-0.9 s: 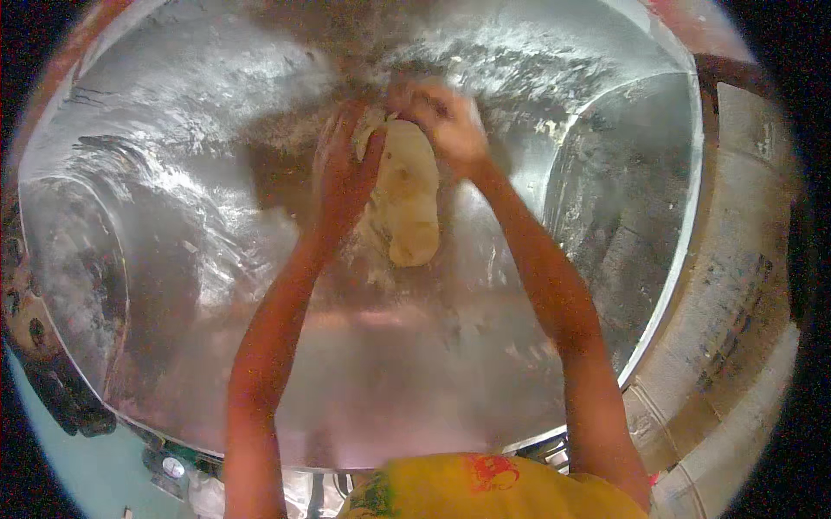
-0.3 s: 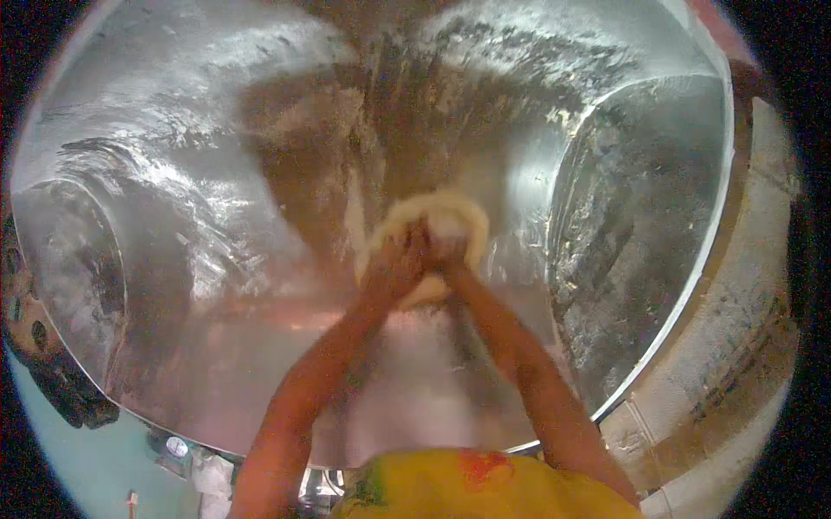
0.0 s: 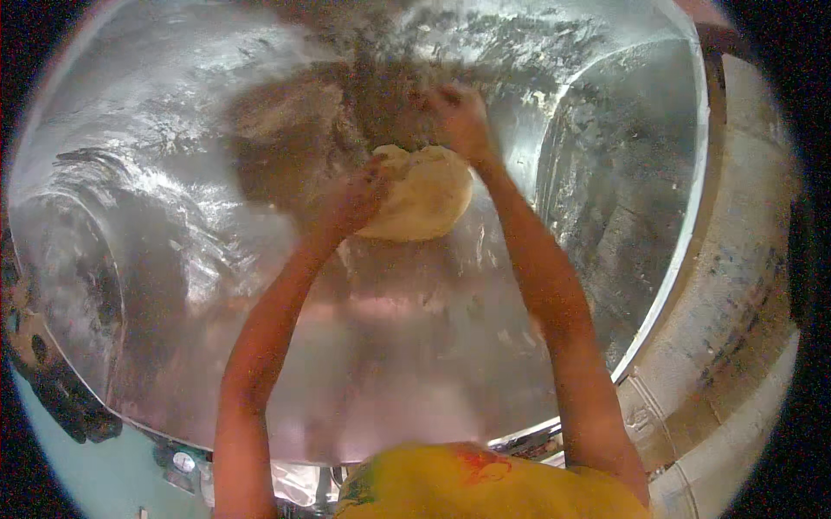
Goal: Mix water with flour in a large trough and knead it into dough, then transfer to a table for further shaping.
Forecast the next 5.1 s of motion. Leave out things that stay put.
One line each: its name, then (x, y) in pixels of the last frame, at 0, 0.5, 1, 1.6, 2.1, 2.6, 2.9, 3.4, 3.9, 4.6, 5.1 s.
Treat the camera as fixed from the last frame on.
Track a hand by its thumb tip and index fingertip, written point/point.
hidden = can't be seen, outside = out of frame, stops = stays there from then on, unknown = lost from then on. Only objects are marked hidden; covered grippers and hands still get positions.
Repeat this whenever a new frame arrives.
lump of pale dough: (415, 195) (467, 273) (486, 201) (477, 182) (477, 185) (464, 236) (459, 202) (414, 203) (367, 212) (393, 240) (439, 228)
left hand: (381, 205)/(373, 183) (472, 316)/(475, 292) (468, 242)/(475, 204) (462, 149)/(448, 112) (496, 201)/(485, 154) (466, 266)/(466, 239) (474, 217)/(470, 195) (350, 205)/(347, 184) (304, 173)/(298, 159) (395, 241)/(377, 223) (462, 237)/(461, 216)
right hand: (420, 85)/(414, 86) (474, 267)/(476, 276) (541, 228)/(535, 215) (489, 123)/(496, 101) (509, 124)/(509, 117) (471, 241)/(476, 216) (486, 191)/(490, 166) (393, 227)/(406, 206) (360, 105)/(344, 119) (398, 222)/(403, 214) (485, 182)/(492, 192)

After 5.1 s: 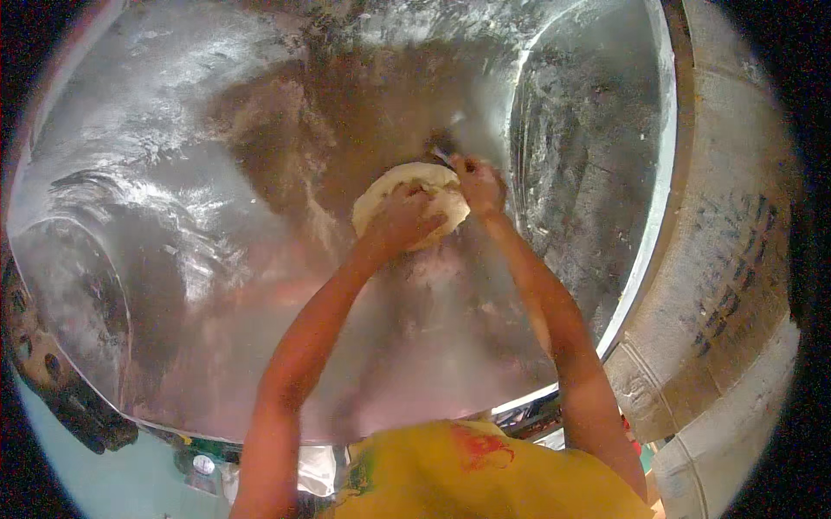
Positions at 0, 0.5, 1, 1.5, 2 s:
lump of pale dough: (412, 205) (329, 258) (295, 422) (412, 497) outside
left hand: (435, 212)/(432, 192) (342, 241)/(341, 206) (311, 446)/(328, 424) outside (443, 502)/(455, 494)
right hand: (455, 157)/(465, 167) (304, 264)/(312, 261) (414, 469)/(388, 441) (414, 499)/(426, 491) outside/(421, 512)

